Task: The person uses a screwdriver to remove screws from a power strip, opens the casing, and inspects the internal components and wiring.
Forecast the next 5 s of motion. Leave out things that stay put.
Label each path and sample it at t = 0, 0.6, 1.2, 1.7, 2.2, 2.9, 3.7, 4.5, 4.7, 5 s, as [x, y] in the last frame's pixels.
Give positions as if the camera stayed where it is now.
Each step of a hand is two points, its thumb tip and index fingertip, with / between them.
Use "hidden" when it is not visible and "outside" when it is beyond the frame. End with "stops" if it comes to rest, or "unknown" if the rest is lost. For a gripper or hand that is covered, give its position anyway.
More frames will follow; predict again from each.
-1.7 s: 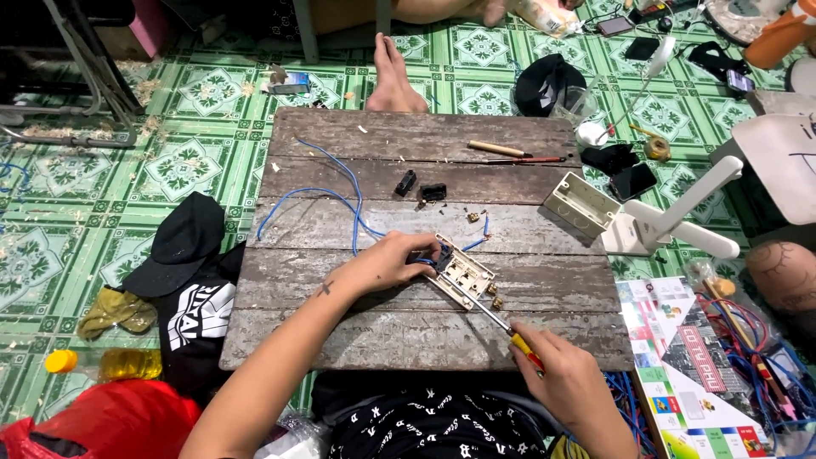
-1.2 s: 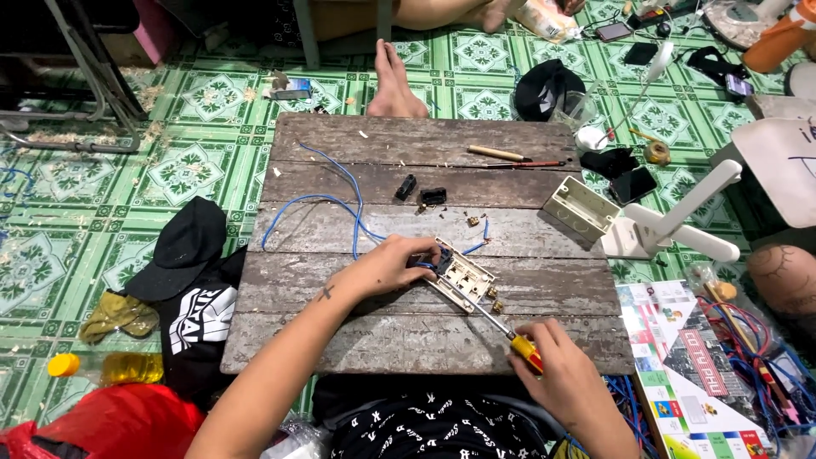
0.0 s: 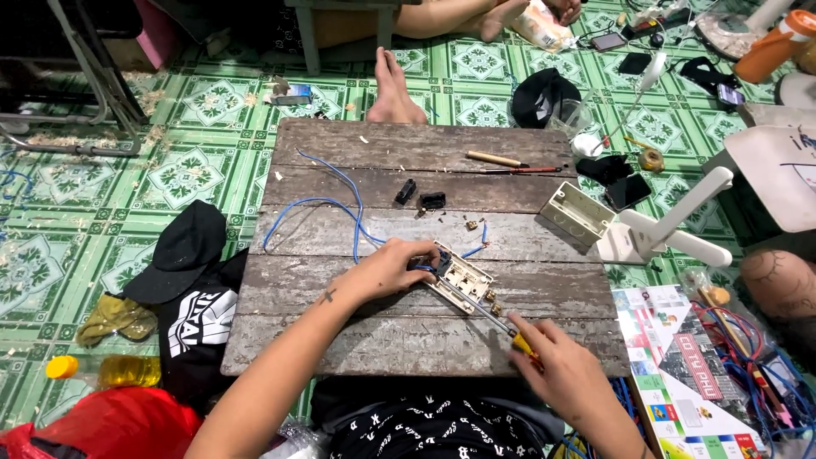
right hand: [510, 356]/[509, 313] [512, 349]/[505, 323] [511, 347]/[510, 332] [522, 354]/[520, 331] [511, 354]/[510, 324] [507, 364]/[511, 331] [519, 352]/[519, 329] [516, 355]/[514, 328] [513, 349]/[509, 330] [515, 353]/[509, 320]

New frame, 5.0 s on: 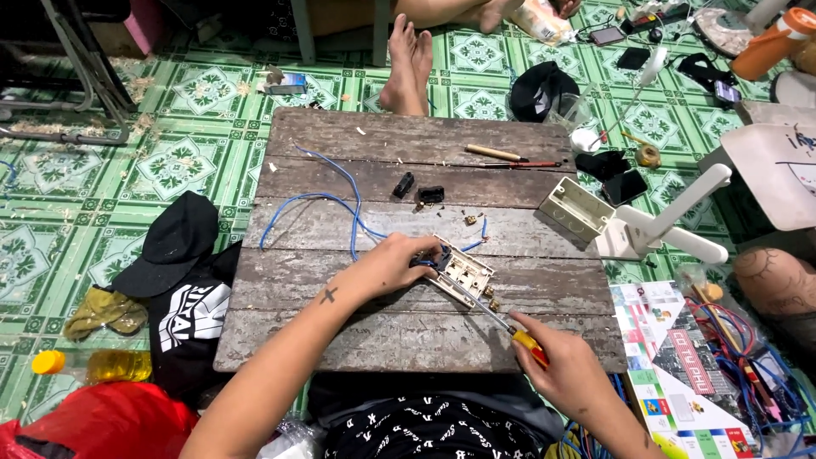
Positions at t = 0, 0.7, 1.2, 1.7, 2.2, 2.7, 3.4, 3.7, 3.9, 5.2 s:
screwdriver with red and yellow handle: [504, 324] [498, 326] [500, 326] [545, 320] [535, 238] [543, 242] stops
cream socket plate with blue wires: [459, 274] [460, 275] [460, 274] [458, 270] [446, 271] [454, 279] [493, 284] [490, 279] [496, 274] [433, 264]
left hand: [435, 277]/[434, 262] [435, 276]/[436, 263] [434, 277]/[435, 264] [434, 278]/[431, 264] [417, 266]/[417, 261] [420, 258]/[424, 259] [355, 266]/[353, 260] [354, 281]/[356, 249] [352, 277]/[346, 234] [261, 238]/[279, 193]
right hand: [515, 349]/[509, 315] [506, 346]/[499, 322] [507, 342]/[497, 323] [542, 332]/[534, 308] [549, 260]/[545, 238] [444, 306]/[453, 234] [485, 315]/[494, 260] [483, 308]/[494, 258] [489, 302]/[500, 257] [459, 390]/[445, 356]

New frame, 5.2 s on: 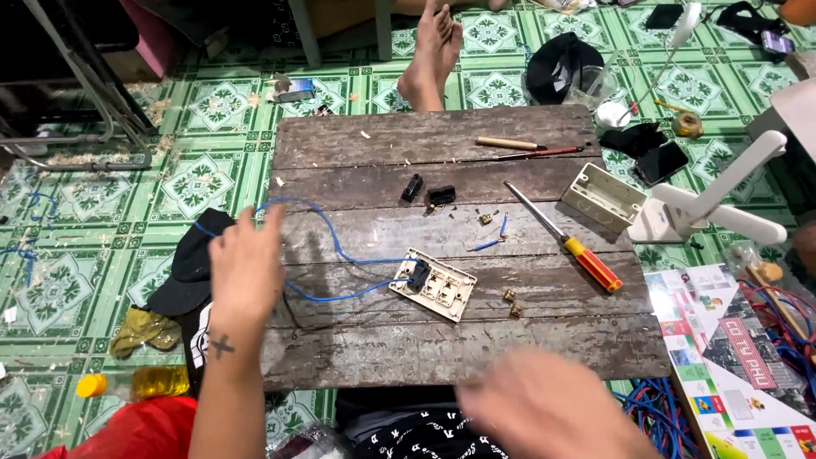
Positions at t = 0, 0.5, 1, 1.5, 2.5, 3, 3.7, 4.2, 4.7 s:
cream socket plate with blue wires: [433, 284] [438, 283] [417, 250] stops
black plastic socket module: [441, 195] [441, 195] [441, 195] [449, 196] [464, 314] [459, 311] [469, 312] [469, 323] [473, 332]
small brass terminal: [516, 311] [516, 311] [516, 311] [516, 311] [506, 305] [497, 307] [499, 313] [495, 317] [486, 327]
left hand: [268, 257]/[281, 210] [411, 302]/[426, 267] [423, 227]/[434, 207] [447, 202]/[454, 193] [467, 329]/[472, 293] [468, 333]/[463, 282] [470, 327]/[474, 292] [465, 324]/[475, 321] [473, 333]/[482, 325]

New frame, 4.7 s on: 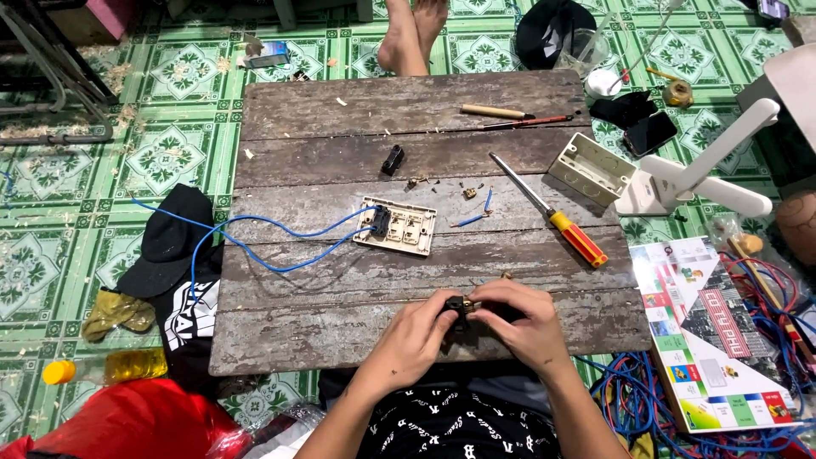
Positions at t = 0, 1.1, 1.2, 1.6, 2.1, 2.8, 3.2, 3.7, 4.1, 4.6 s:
black plastic socket module: [455, 310] [458, 312] [457, 313] [458, 312] [457, 311] [461, 317] [464, 325] [458, 316] stops
left hand: [455, 311]/[465, 302] [455, 315]/[465, 304] [455, 315]/[466, 304] [457, 318]/[468, 307] [460, 317]/[467, 304] [461, 321]/[474, 308] [465, 329]/[475, 319] [457, 316]/[467, 307] [453, 312]/[459, 298] [456, 318]/[468, 300]
right hand: [470, 315]/[472, 300] [469, 316]/[464, 302] [471, 314]/[464, 301] [471, 315]/[474, 306] [473, 315]/[467, 304] [473, 318]/[471, 306] [476, 325]/[477, 318] [474, 325]/[463, 308] [470, 338]/[462, 300] [479, 315]/[471, 303]

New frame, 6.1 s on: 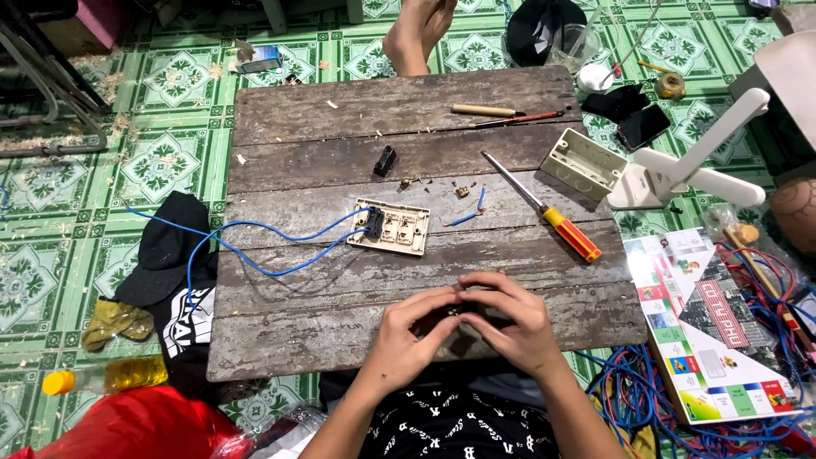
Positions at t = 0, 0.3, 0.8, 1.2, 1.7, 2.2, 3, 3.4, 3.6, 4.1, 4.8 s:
right hand: [460, 316]/[458, 294] [460, 314]/[457, 297] [460, 315]/[454, 299] [465, 314]/[463, 307] [468, 318]/[469, 313] [469, 316]/[469, 313] [469, 317]/[468, 310] [463, 316]/[462, 306] [465, 315]/[463, 308] [460, 314]/[457, 293] [459, 312]/[452, 294]

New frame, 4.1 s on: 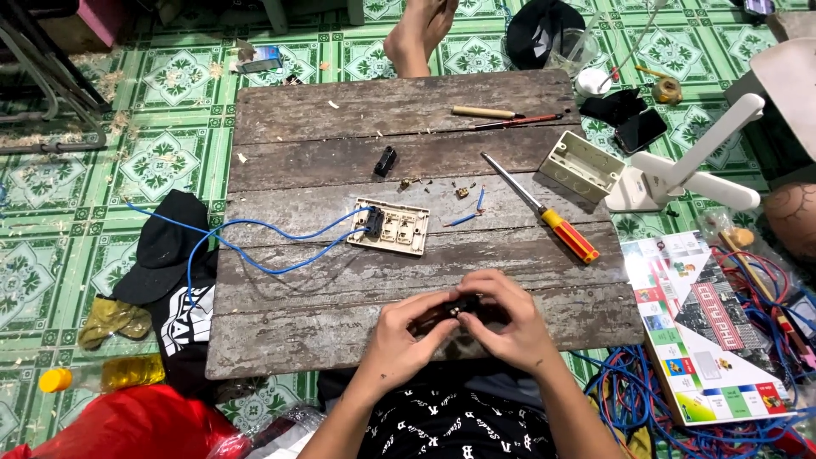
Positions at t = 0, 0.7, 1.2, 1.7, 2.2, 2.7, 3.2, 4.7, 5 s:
black plastic socket module: [459, 306] [452, 308] [454, 304] [428, 275] [446, 217] [455, 159] [454, 161] [455, 169] [447, 162]
left hand: [457, 322]/[457, 296] [454, 318]/[455, 293] [449, 310]/[453, 289] [418, 288]/[417, 276] [441, 231]/[433, 199] [458, 170]/[449, 141] [447, 176]/[440, 143] [453, 185]/[457, 149] [449, 180]/[447, 137]
right hand: [459, 314]/[457, 293] [458, 311]/[452, 294] [455, 309]/[453, 288] [436, 290]/[439, 279] [453, 232]/[453, 228] [466, 160]/[466, 167] [461, 167]/[462, 169] [455, 175]/[458, 149] [456, 172]/[458, 166]

